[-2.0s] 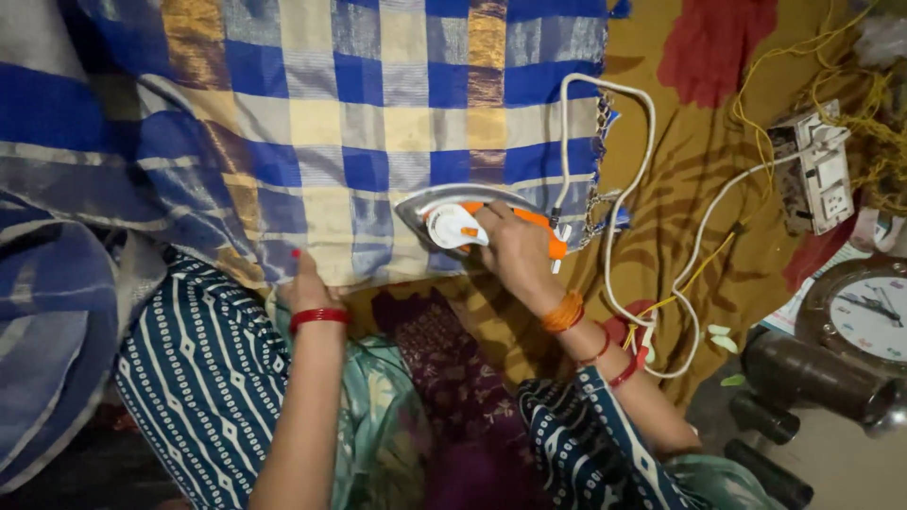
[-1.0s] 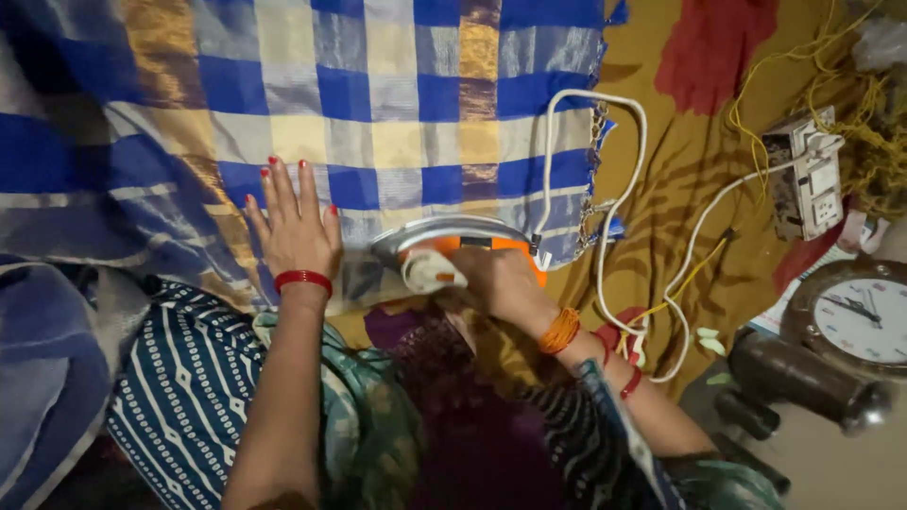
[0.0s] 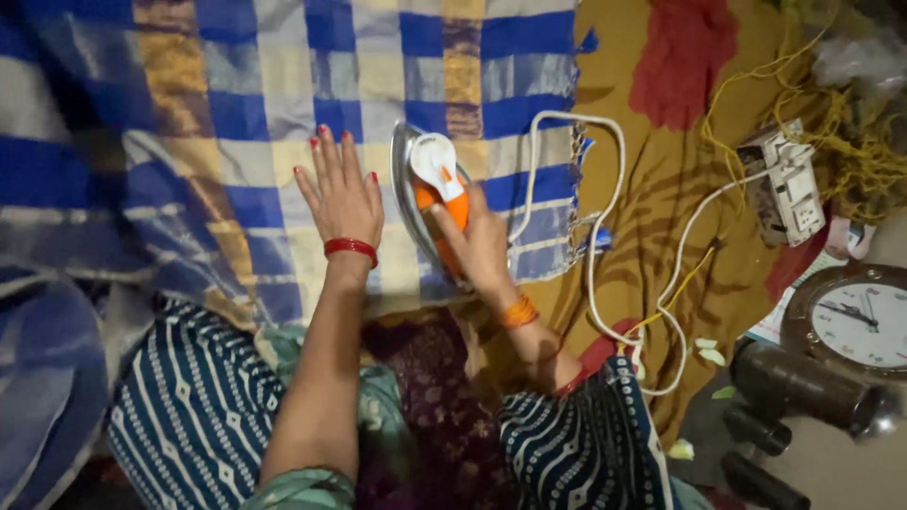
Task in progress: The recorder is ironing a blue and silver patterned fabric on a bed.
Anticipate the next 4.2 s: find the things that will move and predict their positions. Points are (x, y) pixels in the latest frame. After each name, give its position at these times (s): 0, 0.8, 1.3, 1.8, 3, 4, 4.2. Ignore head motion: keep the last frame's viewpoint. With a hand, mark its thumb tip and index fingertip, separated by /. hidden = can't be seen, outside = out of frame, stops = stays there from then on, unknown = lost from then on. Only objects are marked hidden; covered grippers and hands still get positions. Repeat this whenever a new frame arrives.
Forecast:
orange and white electric iron: (437, 198) (424, 43) (486, 144) (519, 7) (491, 43) (424, 10) (411, 17)
left hand: (371, 178)/(340, 133) (375, 175)/(345, 129) (406, 138)/(383, 84) (410, 137)/(388, 81) (415, 137)/(387, 85) (354, 154)/(317, 105) (351, 155)/(317, 108)
right hand: (433, 204)/(457, 181) (424, 23)/(452, 16) (490, 139)/(512, 137) outside outside/(522, 5) outside outside

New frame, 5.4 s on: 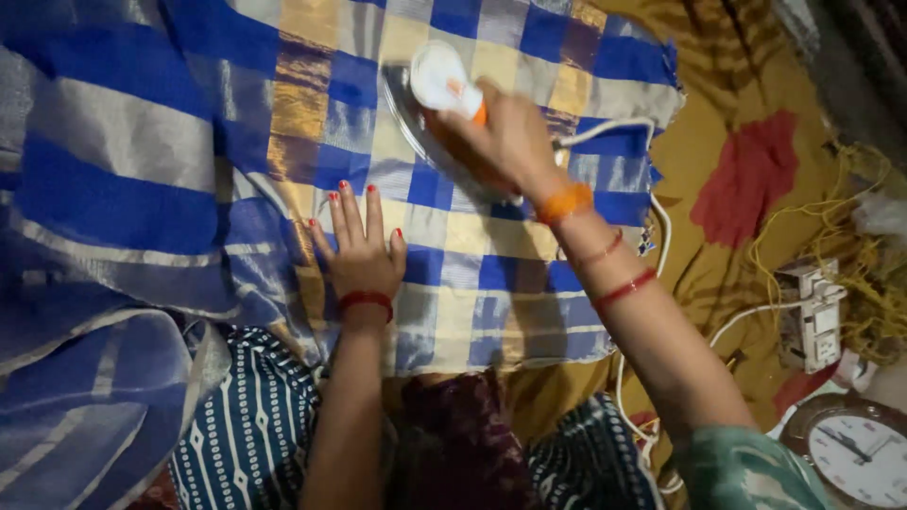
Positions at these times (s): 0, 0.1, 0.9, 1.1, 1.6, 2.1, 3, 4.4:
orange and white electric iron: (453, 125) (451, 167) (417, 59) (441, 149) (473, 98) (532, 152) (582, 82) (596, 165)
right hand: (443, 112)/(474, 103) (435, 174)/(457, 142) (398, 37)/(438, 29) (424, 151)/(450, 119) (458, 92)/(496, 86) (526, 137)/(557, 130) (595, 29)/(619, 36) (609, 134)/(624, 144)

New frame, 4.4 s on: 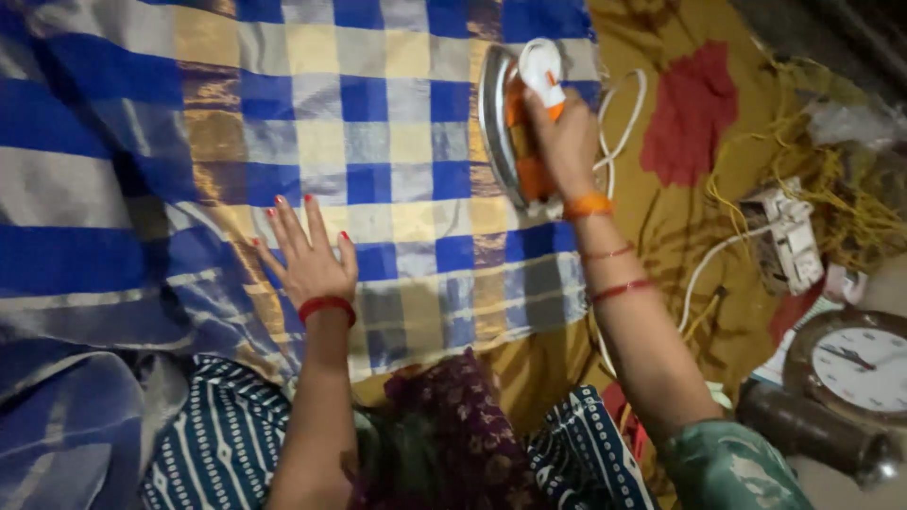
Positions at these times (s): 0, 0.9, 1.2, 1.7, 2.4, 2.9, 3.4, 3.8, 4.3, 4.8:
orange and white electric iron: (527, 127) (529, 88) (507, 158) (469, 233) (458, 238) (388, 157) (363, 263) (324, 217) (347, 259) (326, 314)
blue and silver checked fabric: (291, 170) (291, 170) (291, 170) (291, 170) (291, 170) (291, 170) (291, 170) (268, 220) (269, 216) (282, 188)
left hand: (342, 236)/(307, 196) (343, 235)/(308, 193) (345, 233)/(310, 193) (333, 298)/(298, 264) (326, 311)/(296, 274) (328, 314)/(296, 278) (249, 310)/(207, 282) (204, 334)/(142, 343) (141, 349)/(121, 354) (250, 345)/(239, 316)
right hand: (530, 94)/(550, 101) (530, 54)/(560, 49) (507, 147)/(533, 137) (459, 232)/(487, 220) (449, 236)/(472, 206) (371, 153)/(401, 128) (347, 275)/(366, 234) (300, 227)/(331, 195) (331, 280)/(342, 237) (298, 347)/(308, 302)

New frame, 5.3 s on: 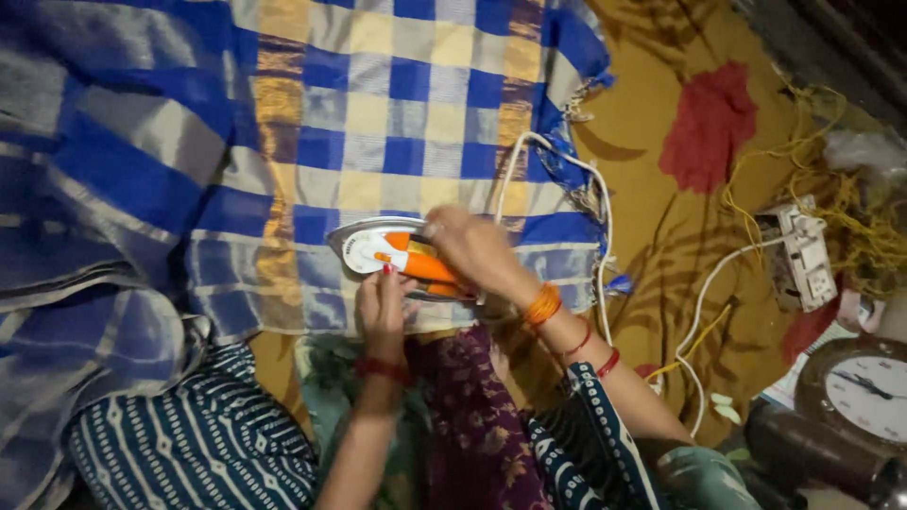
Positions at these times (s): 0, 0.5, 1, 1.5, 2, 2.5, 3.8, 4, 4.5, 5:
orange and white electric iron: (402, 256) (412, 227) (411, 207) (438, 221) (462, 245) (508, 210) (552, 196) (559, 236) (576, 197) (553, 242)
left hand: (389, 273)/(399, 270) (421, 205)/(416, 199) (439, 199)/(415, 180) (475, 237)/(456, 209) (499, 272)/(490, 237) (547, 221)/(528, 196) (432, 271)/(422, 231) (430, 273)/(419, 232) (430, 275)/(420, 234) (410, 282)/(401, 241)
right hand: (432, 230)/(432, 222) (600, 168)/(591, 155) (522, 374)/(524, 373) (501, 232)/(524, 198) (558, 251)/(585, 229) (560, 252)/(585, 229) (557, 177)/(573, 180) (562, 227)/(578, 230) (583, 183)/(603, 183) (558, 238)/(576, 234)

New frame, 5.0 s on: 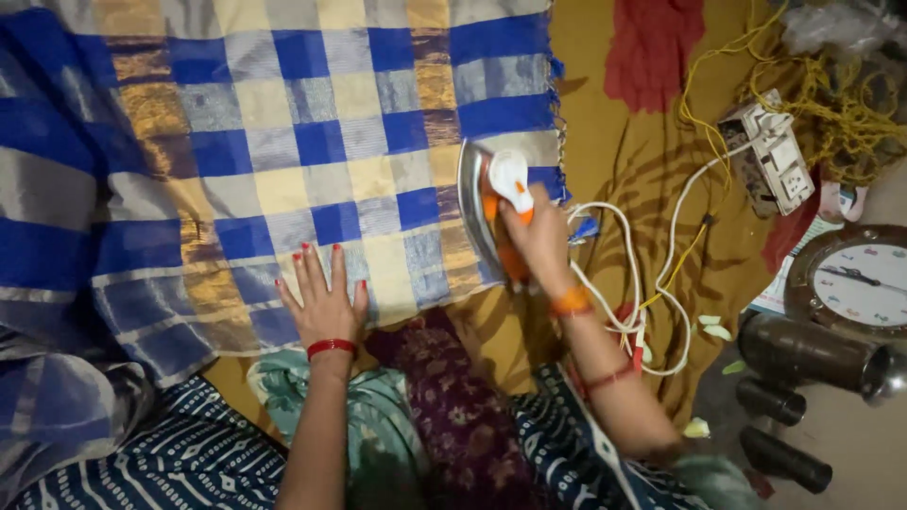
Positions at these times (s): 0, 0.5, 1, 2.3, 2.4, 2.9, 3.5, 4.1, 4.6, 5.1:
orange and white electric iron: (499, 210) (475, 183) (495, 250) (462, 296) (446, 302) (407, 311) (377, 315) (432, 306) (379, 312) (400, 308)
left hand: (359, 284)/(336, 245) (364, 288)/(335, 247) (327, 290)/(291, 254) (268, 308)/(231, 272) (272, 309)/(236, 273) (265, 312)/(231, 275) (258, 317)/(228, 282) (263, 319)/(231, 286) (256, 316)/(226, 281) (254, 320)/(223, 286)
right hand: (503, 204)/(522, 195) (479, 176)/(500, 162) (501, 267)/(491, 251) (470, 328)/(474, 303) (449, 334)/(452, 312) (408, 349)/(412, 319) (372, 353)/(381, 319) (432, 347)/(452, 315) (377, 356)/(394, 317) (397, 353)/(410, 316)

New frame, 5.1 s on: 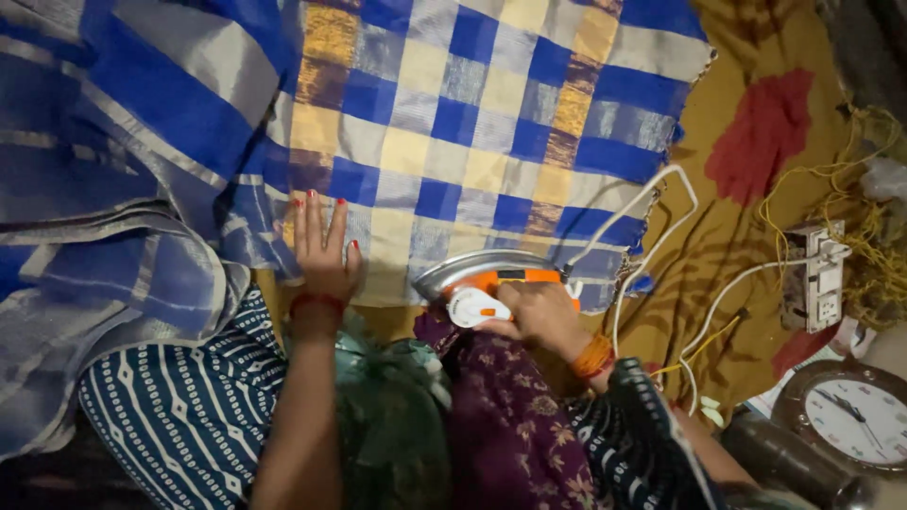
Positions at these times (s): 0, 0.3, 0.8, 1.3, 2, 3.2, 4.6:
orange and white electric iron: (496, 288) (472, 279) (510, 291) (503, 281) (493, 268) (548, 203) (575, 217)
left hand: (350, 244)/(341, 201) (351, 243)/(341, 199) (352, 243)/(345, 199) (352, 243)/(343, 200) (351, 244)/(342, 200) (433, 244)/(419, 200) (495, 196)/(494, 149)
right hand: (480, 327)/(500, 299) (453, 317)/(479, 289) (493, 330)/(520, 307) (486, 321)/(508, 292) (470, 297)/(498, 275) (537, 194)/(572, 192) (582, 211)/(590, 205)

